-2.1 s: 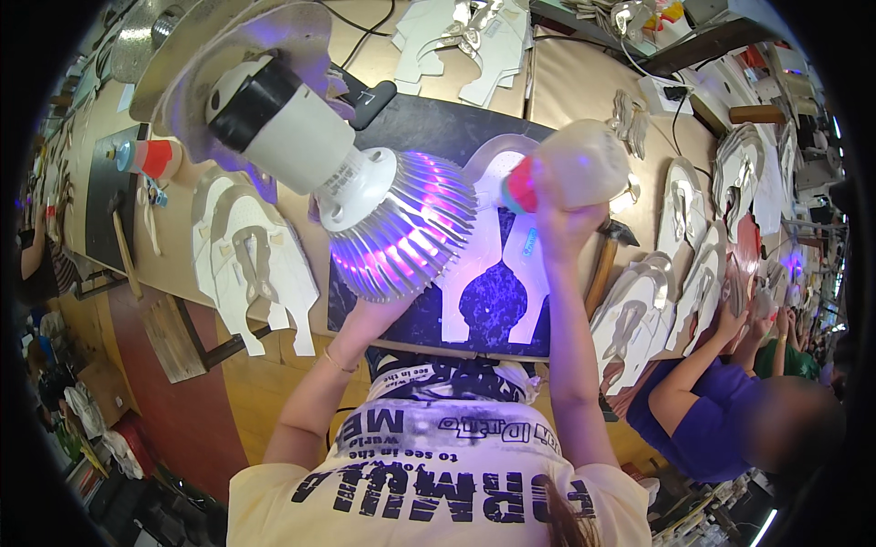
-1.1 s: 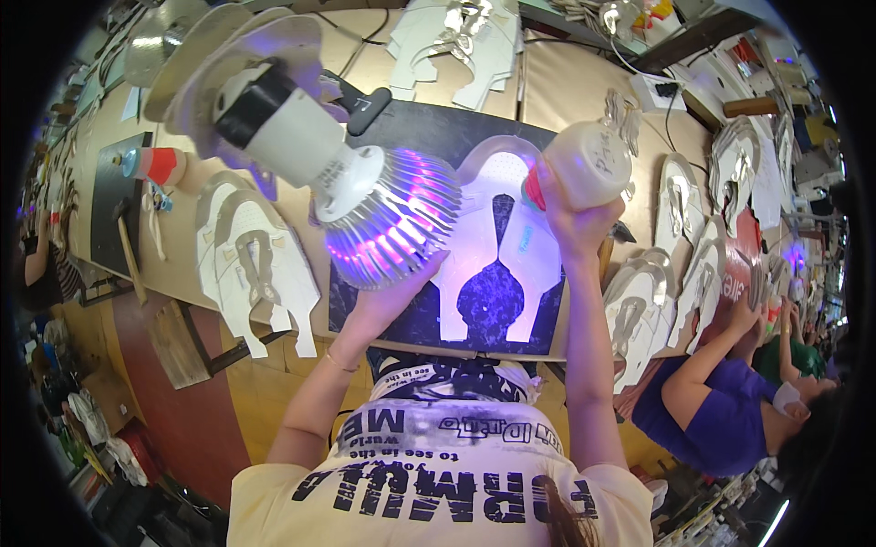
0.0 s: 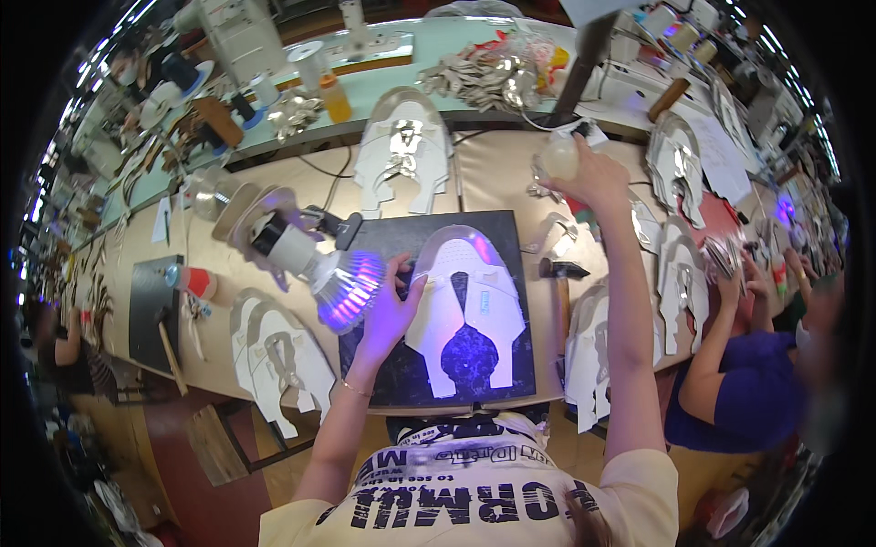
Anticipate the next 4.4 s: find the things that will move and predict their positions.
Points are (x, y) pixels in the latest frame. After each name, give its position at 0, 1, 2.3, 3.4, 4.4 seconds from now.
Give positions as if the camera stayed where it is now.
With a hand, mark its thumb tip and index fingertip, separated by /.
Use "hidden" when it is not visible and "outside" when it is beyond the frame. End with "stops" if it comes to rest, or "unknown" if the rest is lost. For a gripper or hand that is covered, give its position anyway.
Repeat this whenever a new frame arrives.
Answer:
glue squeeze bottle with red band and green cap: (563, 167) (502, 172) stops
metallic U-shaped eyelet trim piece: (550, 230) (550, 232) (462, 364) (479, 325) (504, 349)
left hand: (421, 285)/(406, 259) (418, 324)/(409, 299) (418, 320)/(441, 306) (452, 318)/(455, 317) (509, 354)/(504, 356)
right hand: (544, 190)/(580, 139) (566, 235)/(585, 231) (531, 413)/(537, 409) (491, 348)/(514, 351) (511, 349)/(516, 289)

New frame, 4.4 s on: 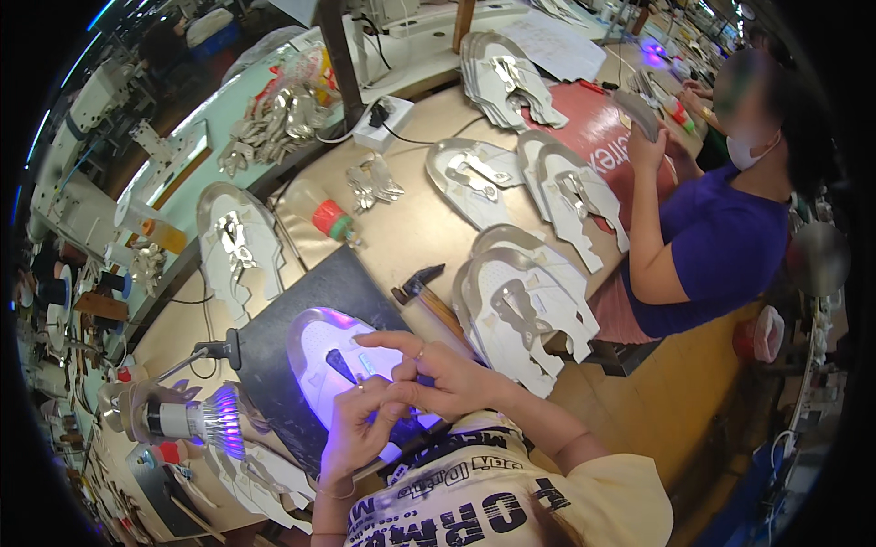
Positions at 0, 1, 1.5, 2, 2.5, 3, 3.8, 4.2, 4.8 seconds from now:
white shoe upper with beige toe edge: (345, 366) (345, 366) (345, 366) (345, 366) (345, 366) (345, 366) (348, 367) (355, 381) (350, 389)
metallic U-shaped eyelet trim piece: (387, 395) (330, 425) (386, 422) (371, 385) (356, 367) (358, 365) (354, 361) (360, 378) (362, 378)
left hand: (394, 398)/(400, 395) (319, 410)/(336, 430) (396, 428)/(388, 418) (355, 393)/(342, 378) (346, 375)/(345, 368) (349, 378)/(347, 366) (347, 375)/(329, 363) (345, 382)/(330, 376) (364, 398)/(349, 388)
right hand: (391, 394)/(362, 337) (428, 408)/(438, 408) (383, 425)/(372, 408) (370, 362)/(369, 354) (350, 342)/(355, 335) (351, 343)/(356, 337) (352, 327)/(364, 309) (395, 363)/(401, 345) (398, 381)/(362, 369)

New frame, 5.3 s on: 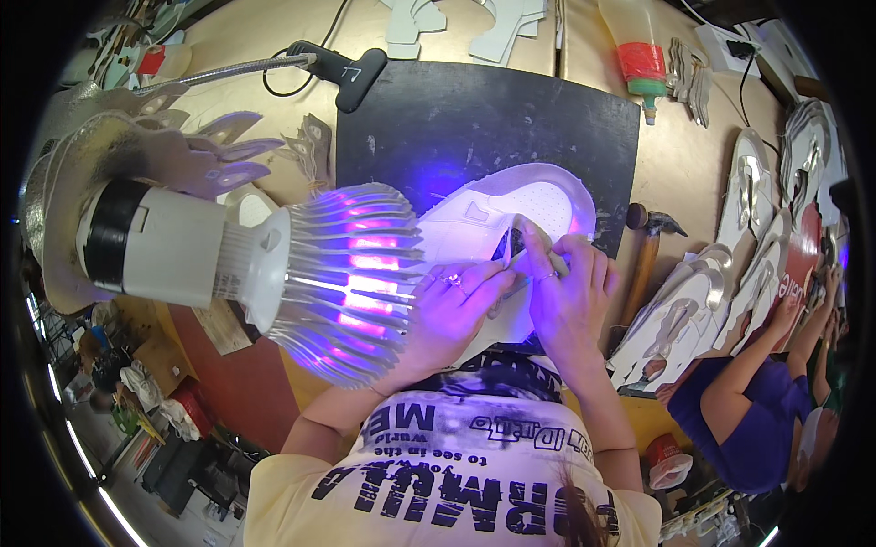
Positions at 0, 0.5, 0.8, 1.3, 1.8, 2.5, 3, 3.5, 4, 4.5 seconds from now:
white shoe upper with beige toe edge: (500, 246) (500, 247) (504, 246) (518, 240) (525, 234) (499, 303) (484, 339) (464, 297) (462, 295) (513, 259)
metallic U-shaped eyelet trim piece: (512, 249) (500, 247) (499, 243) (518, 229) (522, 225) hidden hidden hidden hidden hidden
left hand: (487, 291)/(507, 270) (477, 266)/(488, 243) (485, 269)/(495, 244) (491, 269)/(496, 245) (491, 263)/(478, 259) (479, 329)/(490, 307) (466, 320)/(472, 303) (476, 312)/(472, 303) (474, 306)/(469, 297) (466, 306)/(467, 274)
right hand: (546, 274)/(526, 227) (533, 268)/(518, 218) (531, 268)/(516, 217) (534, 270)/(501, 230) (526, 268)/(497, 231) (529, 294)/(504, 261) (522, 305)/(511, 281) (522, 307)/(516, 286) (517, 304)/(506, 280) (507, 294)/(493, 254)

